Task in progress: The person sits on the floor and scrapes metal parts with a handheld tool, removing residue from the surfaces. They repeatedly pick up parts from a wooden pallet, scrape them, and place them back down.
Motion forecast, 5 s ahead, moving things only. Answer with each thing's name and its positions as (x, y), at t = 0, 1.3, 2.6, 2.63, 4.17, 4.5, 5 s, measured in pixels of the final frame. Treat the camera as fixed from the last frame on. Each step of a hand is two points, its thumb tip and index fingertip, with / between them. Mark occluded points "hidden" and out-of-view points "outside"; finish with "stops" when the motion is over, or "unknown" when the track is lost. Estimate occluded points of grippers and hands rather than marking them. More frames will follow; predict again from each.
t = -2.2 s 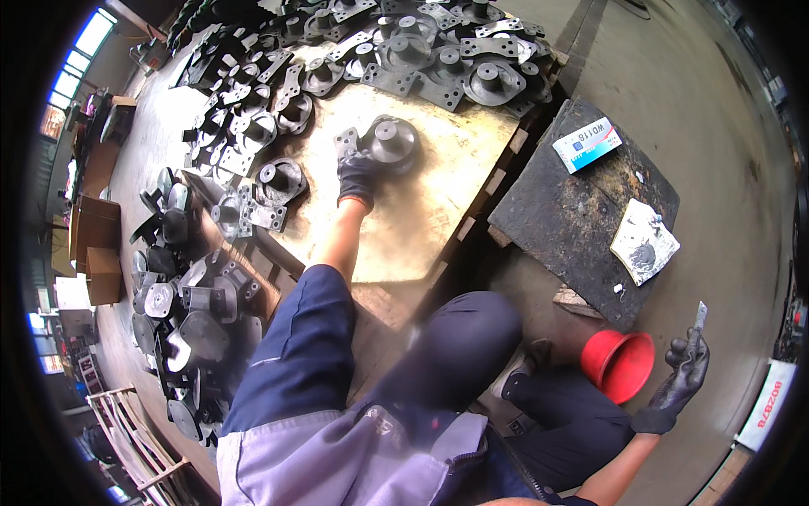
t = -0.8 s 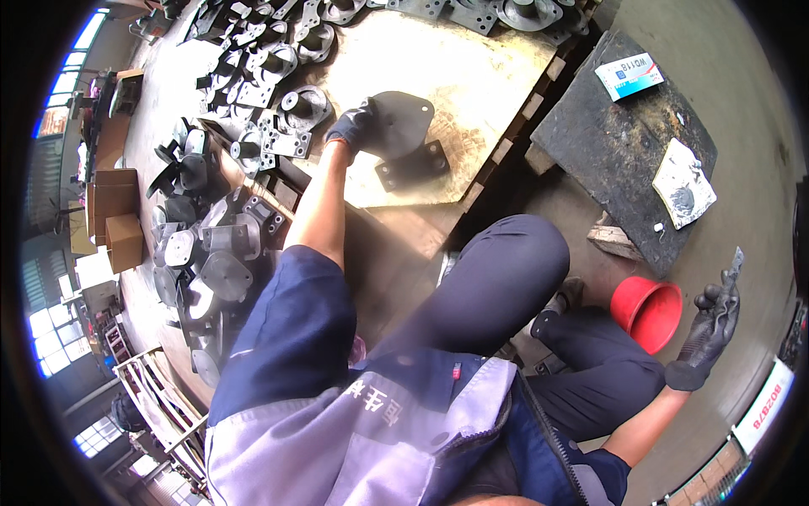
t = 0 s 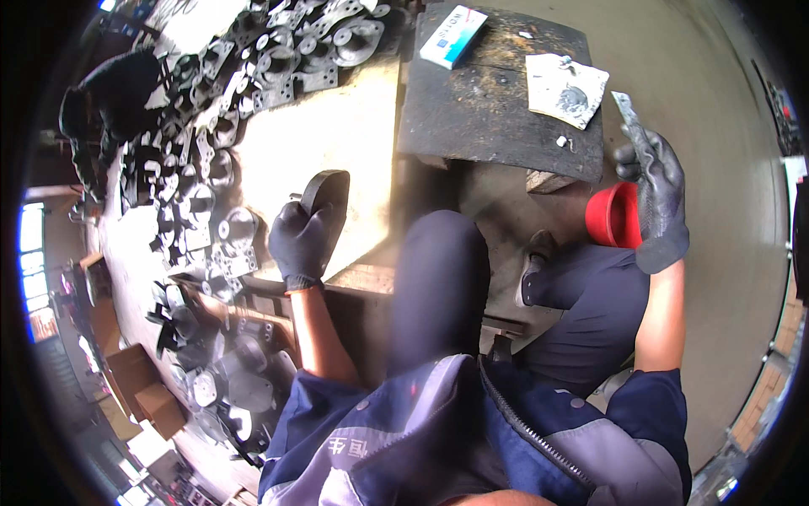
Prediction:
dark metal mount with oval plate: (327, 210) (445, 101) (438, 101) (438, 101) (442, 101) (442, 99) (445, 90)
thin metal scraper blade: (628, 114) (648, 141) (659, 146) (656, 145) (586, 112) (585, 112) (564, 76)
left hand: (317, 211)/(310, 223) (421, 76)/(396, 54) (449, 166)/(446, 161) (430, 157)/(428, 155) (386, 79)/(386, 76) (388, 75)/(397, 81) (395, 79)/(395, 86)
right hand: (644, 141)/(628, 130) (663, 170)/(651, 156) (668, 174)/(658, 162) (665, 174)/(655, 161) (597, 121)/(598, 118) (591, 116)/(591, 121) (577, 93)/(568, 92)

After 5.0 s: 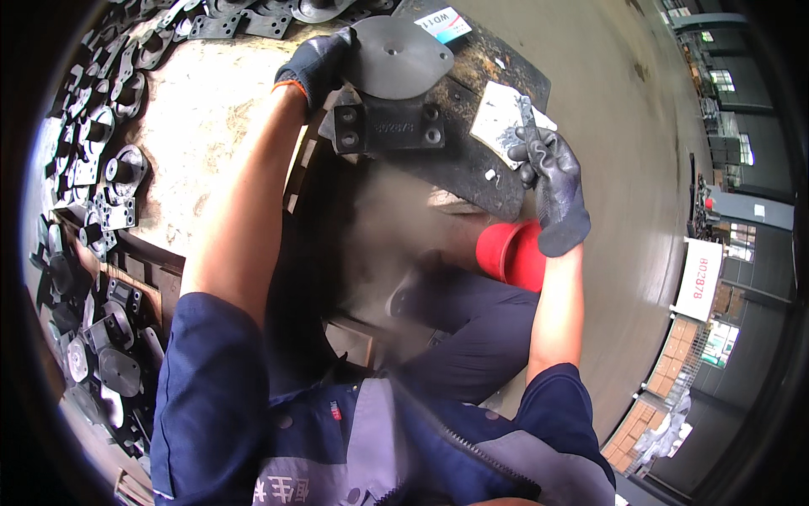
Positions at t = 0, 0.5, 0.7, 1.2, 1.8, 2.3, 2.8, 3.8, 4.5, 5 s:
thin metal scraper blade: (527, 116) (413, 46) (410, 48) (411, 50) (422, 54) (406, 49) (416, 53) (432, 52) (422, 64) (426, 57)
left hand: (348, 52)/(345, 58) (356, 31)/(360, 55) stops
right hand: (534, 138)/(522, 132) (460, 63)/(439, 42) (446, 63)/(423, 46) (440, 64)/(432, 52) (461, 60)/(446, 54) (442, 60)/(420, 47) (454, 68)/(437, 55) (462, 72)/(450, 58) (450, 76)/(442, 71) (461, 77)/(444, 59)

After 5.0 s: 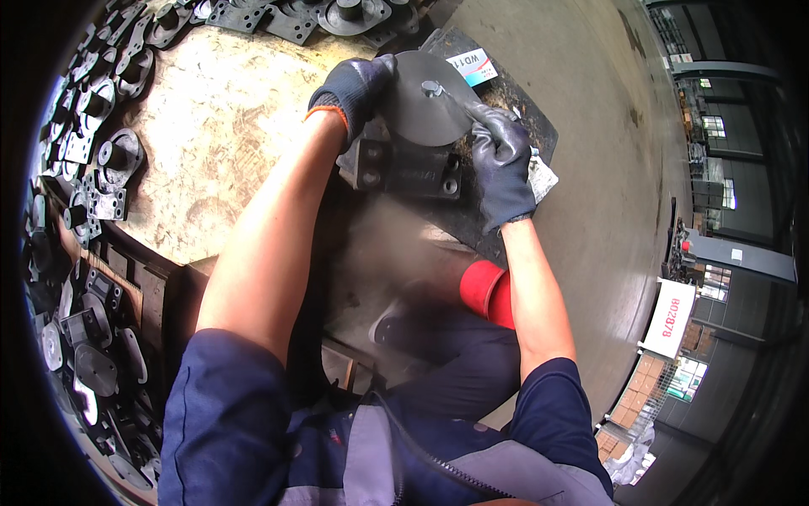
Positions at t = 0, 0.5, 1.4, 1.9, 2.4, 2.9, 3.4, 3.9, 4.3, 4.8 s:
dark metal mount with oval plate: (420, 123) (419, 124) (424, 132) (407, 154) (419, 158) (407, 152) (413, 153) (408, 150) stops
thin metal scraper blade: (455, 102) (450, 111) (496, 144) (422, 180) (523, 224) (522, 210) (516, 201) (456, 178) (418, 160) (412, 162)
left hand: (394, 58)/(388, 86) (392, 58)/(388, 85) (391, 110)/(396, 117) (395, 210)/(381, 195) (404, 197)/(391, 186) (390, 196)/(366, 181) (383, 179)/(381, 172) (375, 158)/(384, 158) stops
right hand: (485, 129)/(473, 109) (473, 132)/(468, 121) (509, 182)/(496, 167) (436, 210)/(439, 185) (521, 244)/(526, 229) (520, 228)/(526, 217) (517, 223)/(521, 211) (469, 215)/(471, 189) (446, 206)/(439, 170) (438, 202)/(433, 176)

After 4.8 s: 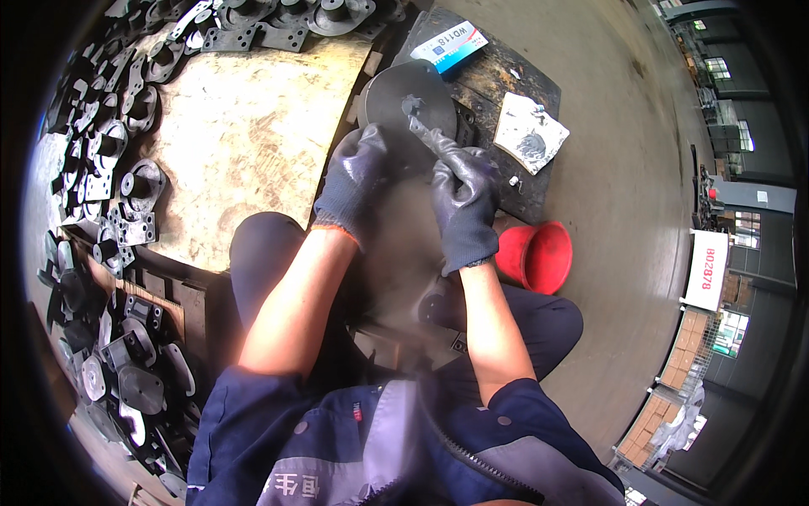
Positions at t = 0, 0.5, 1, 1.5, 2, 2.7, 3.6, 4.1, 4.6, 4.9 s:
dark metal mount with oval plate: (411, 118) (411, 116) (411, 118) (415, 118) (415, 118) (408, 108) (395, 119) stops
thin metal scraper blade: (422, 132) (419, 132) (433, 130) (429, 136) (415, 133) (434, 112) (425, 107) (418, 103) (412, 106) (419, 106)
left hand: (384, 129)/(394, 135) (380, 128)/(393, 134) (380, 127)/(393, 132) (382, 130)/(394, 134) (388, 141)/(392, 148) (372, 96)/(383, 111) (368, 69)/(365, 81) (367, 72)/(369, 71) (367, 72)/(366, 69) (370, 70)/(361, 75)
right hand: (453, 165)/(444, 140) (448, 164)/(444, 137) (455, 166)/(451, 143) (441, 167)/(446, 147) (419, 168)/(428, 156) (441, 143)/(445, 132) (427, 137)/(436, 122) (430, 144)/(431, 112) (429, 139)/(425, 118) (429, 134)/(426, 132)

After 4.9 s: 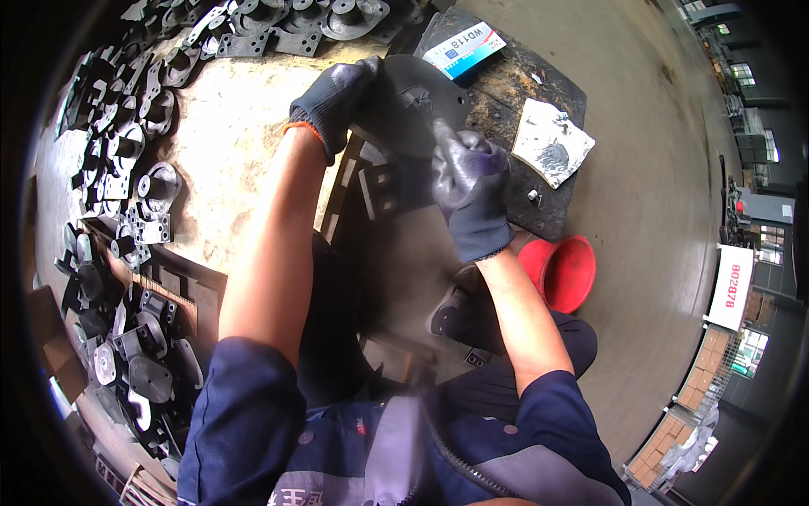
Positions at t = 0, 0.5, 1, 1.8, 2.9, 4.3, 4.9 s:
dark metal mount with oval plate: (406, 125) (406, 126) (405, 124) (404, 122) (399, 138) (401, 125) (433, 113)
thin metal scraper blade: (429, 114) (434, 113) (418, 115) (407, 119) (460, 130) (463, 100) (485, 94)
left hand: (377, 76)/(369, 81) (375, 71)/(374, 81) (369, 83)/(372, 78) (372, 81)/(369, 82) (371, 98)/(369, 95) (363, 86)/(366, 93) (399, 60)/(393, 74)
right hand: (440, 144)/(436, 142) (447, 158)/(446, 128) (442, 153)/(432, 130) (437, 161)/(428, 134) (482, 148)/(476, 133) (470, 125)/(462, 113) (502, 114)/(502, 107)

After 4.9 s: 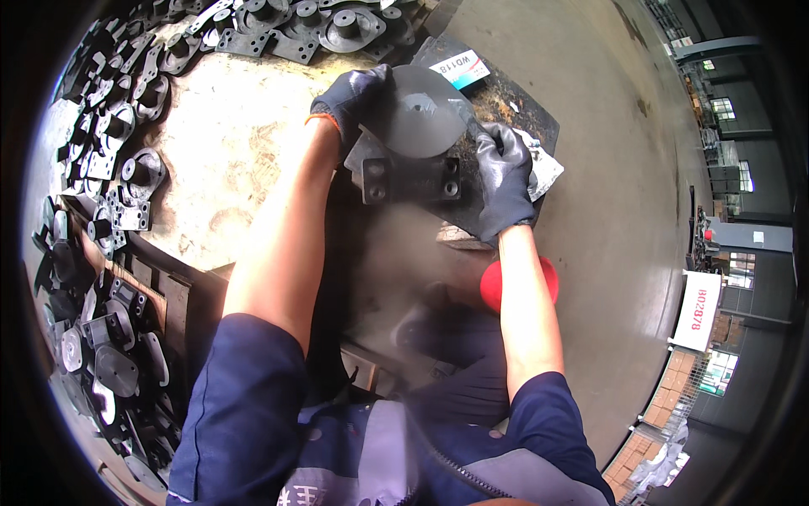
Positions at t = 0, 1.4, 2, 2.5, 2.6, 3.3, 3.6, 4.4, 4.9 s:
dark metal mount with oval plate: (415, 130) (409, 127) (411, 127) (411, 134) (406, 132) (394, 130) (396, 131) (384, 125) (392, 129)
thin metal scraper blade: (465, 116) (446, 114) (431, 118) (521, 190) (524, 212) (539, 198) (532, 201) (527, 191) (523, 194)
left hand: (390, 78)/(382, 90) (380, 76)/(376, 92) (382, 74)/(374, 94) (375, 85)/(374, 97) (365, 87)/(368, 101) (345, 88)/(359, 92) (346, 87)/(356, 94) (337, 80)/(345, 94) (346, 77)/(352, 105)
right hand: (478, 137)/(479, 130) (456, 139)/(461, 117) (459, 138)/(457, 121) (522, 211)/(518, 208) (526, 229)/(522, 224) (545, 214)/(547, 213) (540, 213)/(541, 215) (537, 206)/(536, 201) (529, 198)/(530, 196)

